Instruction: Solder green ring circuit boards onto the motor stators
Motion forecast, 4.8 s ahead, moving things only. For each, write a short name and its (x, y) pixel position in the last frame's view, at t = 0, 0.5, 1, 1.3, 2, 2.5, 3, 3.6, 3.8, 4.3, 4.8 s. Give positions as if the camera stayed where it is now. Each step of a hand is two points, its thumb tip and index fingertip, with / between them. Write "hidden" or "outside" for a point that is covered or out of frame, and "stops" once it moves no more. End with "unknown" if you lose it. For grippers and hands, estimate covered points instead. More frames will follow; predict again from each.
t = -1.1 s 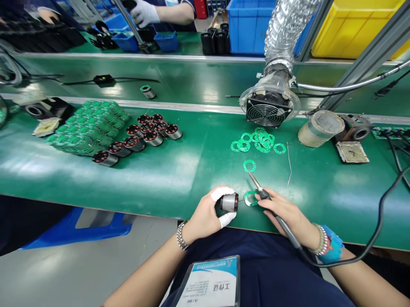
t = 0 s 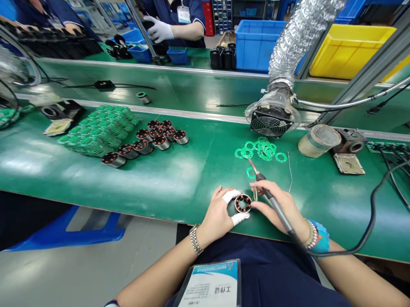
soldering iron: (274, 203) (257, 201) (274, 201) (273, 206) (268, 204) (265, 208) (261, 210) stops
green ring circuit board: (255, 195) (243, 204) stops
left hand: (249, 216)/(242, 194) (246, 214)/(240, 196) (246, 221)/(240, 186) (242, 215)/(243, 194) (242, 216)/(241, 195) (243, 217)/(242, 194) (245, 222)/(241, 191) (239, 198)/(234, 192) (237, 200)/(237, 200) (238, 200)/(236, 201) (237, 201)/(235, 205)
right hand: (254, 204)/(254, 186) (241, 215)/(238, 195) (256, 204)/(252, 188) (262, 199)/(256, 194) (254, 198)/(250, 187) (256, 204)/(249, 196) (247, 211)/(244, 198) stops

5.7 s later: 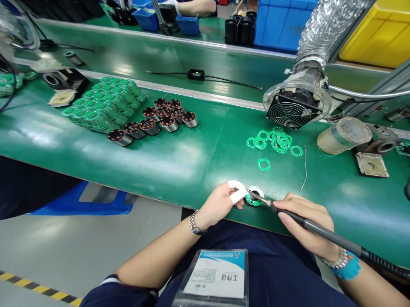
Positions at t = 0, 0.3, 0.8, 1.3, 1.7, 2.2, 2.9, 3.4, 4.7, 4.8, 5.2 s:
soldering iron: (304, 222) (302, 212) (274, 200) (273, 204) (266, 207) (304, 220) (304, 221) (275, 204) (272, 206) (272, 206) (275, 212)
left hand: (249, 192)/(246, 197) (248, 192)/(246, 197) (240, 205)/(248, 205) (253, 201)/(246, 200) (251, 199)/(248, 200) (249, 199)/(246, 201) (248, 198)/(245, 201) (249, 198)/(245, 201) (260, 203)/(252, 203) (260, 203)/(253, 203) (255, 201)/(251, 202)
right hand: (282, 213)/(273, 208) (283, 206)/(276, 197) (259, 205)/(253, 188) (257, 201)/(252, 191) (254, 198)/(247, 190) (284, 215)/(277, 203) (283, 213)/(273, 209) (260, 209)/(253, 191) (257, 197)/(251, 191) (257, 197)/(250, 190) (264, 204)/(255, 197)

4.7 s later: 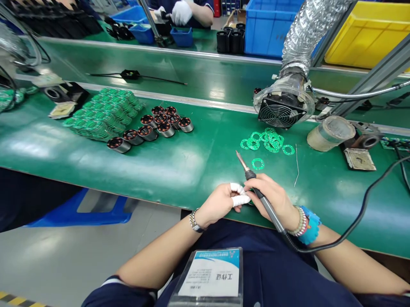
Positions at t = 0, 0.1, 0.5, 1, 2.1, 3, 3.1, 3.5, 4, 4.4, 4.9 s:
soldering iron: (264, 200) (264, 200) (268, 206) (300, 220) (307, 217) (371, 172) (361, 166) (274, 201) stops
left hand: (254, 199)/(247, 199) (254, 199)/(248, 199) (249, 198)/(246, 199) (247, 199)/(244, 200) (247, 200)/(243, 200) (251, 202)/(243, 200) (251, 205)/(243, 203) (249, 199)/(243, 199) (241, 201)/(239, 194) (236, 199)/(241, 197) (242, 195)/(243, 202)
right hand: (251, 194)/(244, 188) (250, 194)/(243, 187) (257, 200)/(248, 193) (282, 214)/(272, 208) (286, 210)/(276, 205) (350, 156)/(353, 145) (345, 150)/(347, 142) (257, 205)/(255, 188) (254, 200)/(254, 187) stops

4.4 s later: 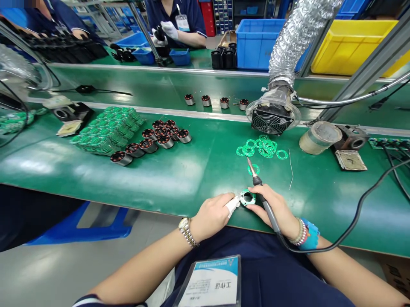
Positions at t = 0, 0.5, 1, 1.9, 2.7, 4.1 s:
left hand: (232, 205)/(237, 202) (239, 200)/(239, 207) (238, 203)/(238, 203) (242, 194)/(240, 192) (234, 201)/(237, 196) (246, 196)/(241, 196)

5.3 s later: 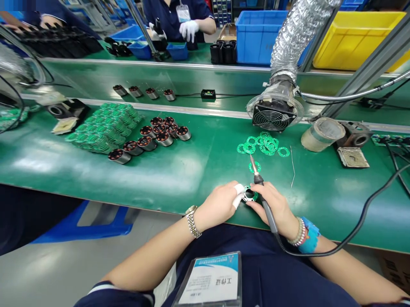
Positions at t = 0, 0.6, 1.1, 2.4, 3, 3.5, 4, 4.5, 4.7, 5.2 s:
soldering iron: (265, 203) (267, 201) (264, 202) (263, 202) (266, 203) (323, 175) (311, 162) (305, 164) (305, 166) (305, 167)
metal motor stator: (249, 196) (248, 196) (246, 195) (247, 194) (248, 198) (234, 144) (231, 92) (171, 94) stops
green ring circuit board: (249, 194) (248, 196) (246, 194) (247, 193) (248, 196) (235, 142) (232, 89) (169, 91) stops
strand of solder wire: (293, 167) (293, 167) (293, 167) (293, 167) (293, 167) (293, 167) (293, 167) (296, 153) (299, 152) (296, 156)
pile of green ring boards: (264, 146) (264, 146) (264, 146) (264, 146) (264, 146) (264, 146) (264, 146) (273, 146) (270, 149) (258, 157)
left hand: (242, 197)/(241, 201) (241, 196)/(238, 202) (234, 199)/(239, 194) (238, 196)/(240, 197) (232, 200)/(241, 189) (237, 160)/(234, 148) (233, 102)/(224, 95) (276, 158)/(279, 142) (273, 163)/(276, 147) (288, 178)/(290, 161)
right hand: (251, 202)/(249, 190) (251, 204)/(248, 187) (249, 203)/(246, 189) (248, 203)/(246, 191) (250, 205)/(248, 189) (303, 165)/(310, 153) (296, 162)/(301, 150) (305, 163)/(295, 154) stops

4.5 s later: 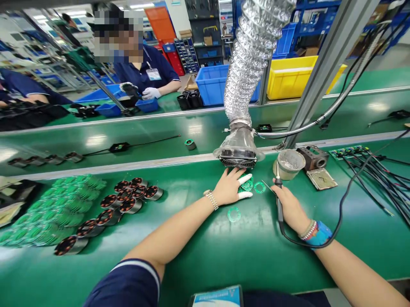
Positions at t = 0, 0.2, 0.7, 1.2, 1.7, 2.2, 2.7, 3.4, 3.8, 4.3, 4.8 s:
soldering iron: (279, 198) (281, 200) (281, 201) (263, 212) (272, 219) (257, 254) (250, 258) (242, 260) (246, 274) (279, 264) (276, 263)
metal motor stator: (152, 193) (152, 193) (152, 193) (152, 193) (152, 193) (172, 211) (196, 233) (209, 259) (213, 282) (213, 268) (213, 268)
green ring circuit board: hidden hidden hidden hidden hidden (241, 247) (234, 255) stops
strand of solder wire: (269, 188) (271, 186) (269, 189) (279, 192) stops
pile of green ring boards: (247, 184) (245, 187) (235, 199) (231, 212) (236, 213) (235, 207) stops
left hand: (251, 199)/(251, 179) (250, 203)/(250, 184) (267, 220)/(266, 196) (216, 279)/(222, 239) (243, 253)/(242, 217) (175, 198)/(165, 186) (201, 244)/(202, 236) (213, 274)/(209, 250) (217, 296)/(217, 270) (216, 281)/(218, 256) (216, 281)/(218, 256)
right hand: (279, 197)/(268, 189) (281, 198)/(270, 190) (281, 197)/(271, 189) (260, 211)/(252, 206) (271, 214)/(260, 206) (254, 251)/(239, 249) (244, 255)/(233, 252) (228, 258)/(221, 249) (234, 268)/(226, 263) (261, 262)/(254, 256) (257, 263)/(250, 260)

